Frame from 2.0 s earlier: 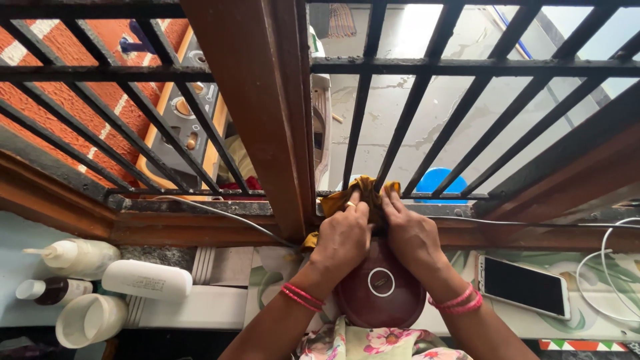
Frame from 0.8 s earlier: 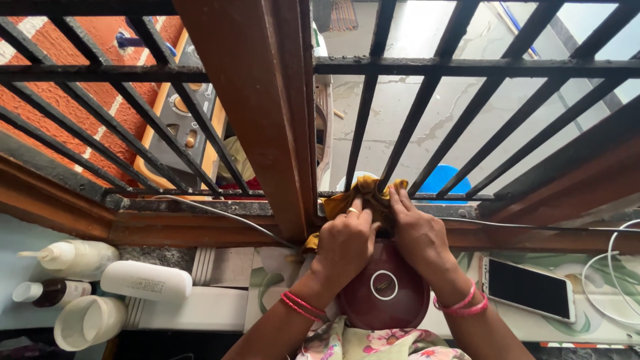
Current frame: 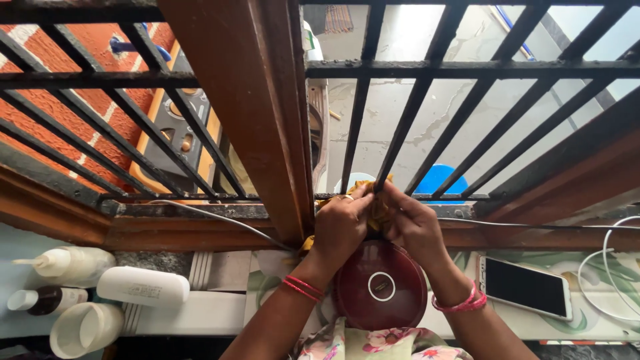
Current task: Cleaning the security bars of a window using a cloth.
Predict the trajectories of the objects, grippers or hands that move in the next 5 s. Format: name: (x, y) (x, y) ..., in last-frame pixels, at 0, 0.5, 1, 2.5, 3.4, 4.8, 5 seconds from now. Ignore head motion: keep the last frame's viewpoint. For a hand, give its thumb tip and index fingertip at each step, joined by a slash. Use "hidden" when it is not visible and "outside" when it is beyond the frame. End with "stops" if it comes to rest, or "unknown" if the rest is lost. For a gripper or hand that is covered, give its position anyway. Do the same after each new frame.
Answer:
yellow cleaning cloth: (368, 205) (370, 202) (363, 203) (394, 102) (369, 172) (366, 131) (348, 122)
left hand: (365, 209)/(372, 189) (359, 201)/(369, 169) (360, 216)/(359, 176) (409, 155)/(405, 102) (383, 209)/(382, 170) (359, 188)/(335, 145) (358, 188)/(330, 143)
right hand: (388, 211)/(382, 188) (388, 211)/(390, 172) (389, 213)/(382, 185) (414, 145)/(429, 96) (398, 199)/(399, 164) (395, 79)/(396, 68) (324, 88)/(321, 69)

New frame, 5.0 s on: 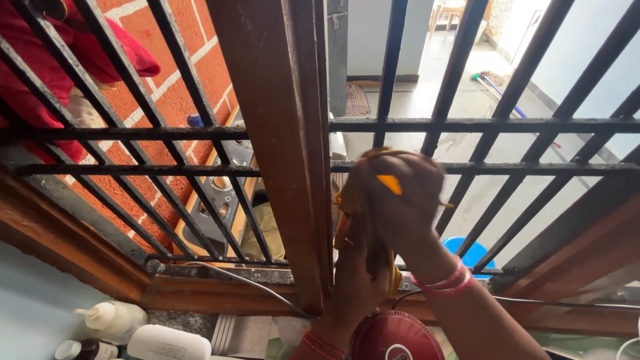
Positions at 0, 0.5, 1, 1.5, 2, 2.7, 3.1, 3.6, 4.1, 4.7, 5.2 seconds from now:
yellow cleaning cloth: (378, 200) (363, 200) (373, 208) (358, 216) (352, 214) (355, 258) (345, 191) (340, 200) (346, 196) (353, 206) (357, 214)
left hand: (385, 256)/(361, 216) (384, 262)/(365, 219) (377, 264)/(383, 253) (376, 266)/(373, 266) (341, 270)/(365, 251) (352, 265)/(367, 237) (339, 315)/(326, 268) (338, 311)/(324, 267) (341, 320)/(311, 281) (363, 257)/(349, 251) (360, 255)/(351, 239)
right hand: (361, 177)/(361, 165) (372, 190)/(367, 166) (364, 178)/(365, 171) (342, 202)/(337, 170) (330, 230)/(337, 200) (328, 250)/(339, 228) (312, 240)/(331, 188) (283, 211)/(326, 139) (304, 224)/(332, 176) (326, 168)/(331, 123) (345, 172)/(344, 119)

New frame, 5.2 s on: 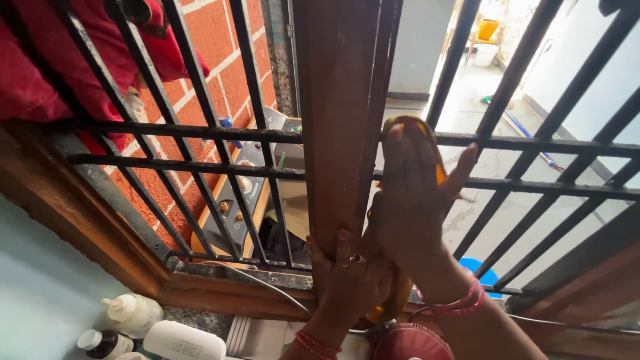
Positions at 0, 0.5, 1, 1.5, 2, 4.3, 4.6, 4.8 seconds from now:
yellow cleaning cloth: (400, 215) (424, 227) (397, 182) (412, 212) (427, 201) (377, 215) (396, 216) (392, 208)
left hand: (387, 260)/(379, 243) (410, 277)/(408, 261) (406, 242)/(373, 187) (410, 245)/(382, 201) (391, 252)/(383, 219) unknown
right hand: (388, 175)/(396, 124) (458, 168)/(446, 129) (405, 147)/(440, 95) (378, 182)/(445, 114) (401, 190)/(476, 124) (386, 193)/(403, 132) (409, 187)/(464, 132) (405, 178)/(451, 126)

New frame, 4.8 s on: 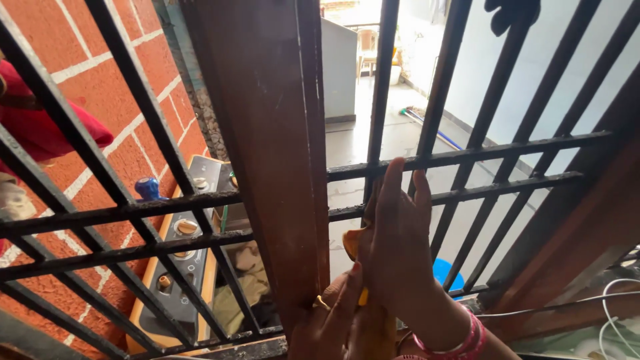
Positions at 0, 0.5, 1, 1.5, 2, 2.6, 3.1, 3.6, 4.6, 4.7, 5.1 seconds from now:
yellow cleaning cloth: (364, 260) (402, 273) (389, 268) (384, 269) (381, 267) (373, 263) (361, 251) (388, 252) (428, 257) (424, 264) (434, 268)
left hand: (375, 306)/(358, 267) (412, 318)/(371, 253) (408, 304)/(389, 279) (404, 297)/(383, 295) (406, 300)/(402, 294) (399, 305)/(385, 273) (398, 300)/(390, 272) (414, 306)/(416, 283) (416, 287)/(414, 239) (414, 271)/(413, 223) (465, 281)/(456, 218)
right hand: (369, 220)/(403, 164) (395, 225)/(411, 182) (382, 240)/(362, 203) (383, 236)/(363, 193) (383, 223)/(359, 190) (369, 231)/(355, 187) (368, 228)/(347, 188) (416, 227)/(411, 203) (441, 228)/(485, 178) (426, 234)/(459, 189) (457, 232)/(469, 201)

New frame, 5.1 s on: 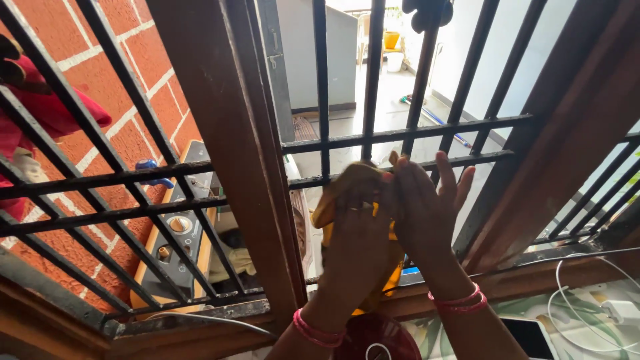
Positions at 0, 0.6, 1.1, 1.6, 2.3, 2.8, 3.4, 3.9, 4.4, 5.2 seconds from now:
yellow cleaning cloth: (370, 220) (350, 244) (350, 250) (347, 242) (399, 215) (389, 205) (403, 209) (407, 205) (392, 213) (399, 206)
left hand: (395, 231)/(385, 176) (343, 211)/(342, 172) (343, 205)/(344, 166) (346, 203)/(341, 161) (412, 221)/(411, 178) (392, 202)/(395, 161) (390, 189)/(396, 158) (390, 186)/(398, 150) (388, 178)/(388, 157) (388, 174)/(387, 145)
right hand: (392, 191)/(400, 163) (350, 190)/(362, 151) (358, 189)/(352, 159) (343, 180)/(339, 149) (433, 175)/(443, 150) (406, 189)/(416, 161) (441, 162)/(470, 135) (446, 132)/(474, 128) (419, 136)/(429, 134) (446, 132)/(462, 101)

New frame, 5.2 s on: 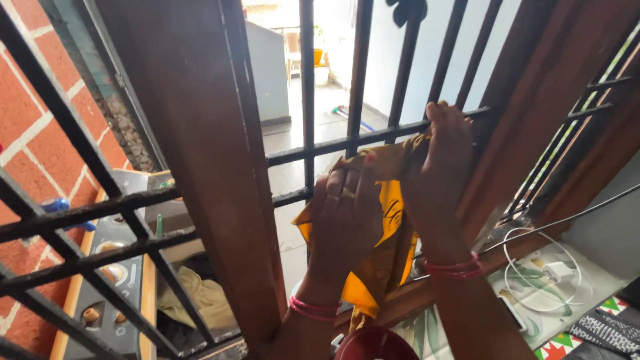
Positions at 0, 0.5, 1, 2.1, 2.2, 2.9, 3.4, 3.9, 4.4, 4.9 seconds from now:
yellow cleaning cloth: (385, 220) (381, 234) (383, 230) (400, 216) (405, 215) (402, 210) (392, 214) (407, 214) (409, 211) (427, 215)
left hand: (369, 188)/(367, 158) (369, 189)/(369, 158) (370, 189)/(376, 164) (375, 191)/(376, 176) (376, 188)/(376, 174) (375, 184)/(377, 173) (376, 189)/(378, 174) (381, 192)/(387, 176) (387, 188)/(395, 160) (400, 182)/(403, 155)
right hand: (417, 140)/(430, 108) (381, 151)/(378, 126) (396, 152)/(397, 129) (422, 166)/(437, 133) (447, 148)/(460, 124) (464, 123)/(467, 119) (438, 167)/(435, 139) (483, 143)/(489, 139) (446, 156)/(449, 145) (448, 172)/(450, 146)

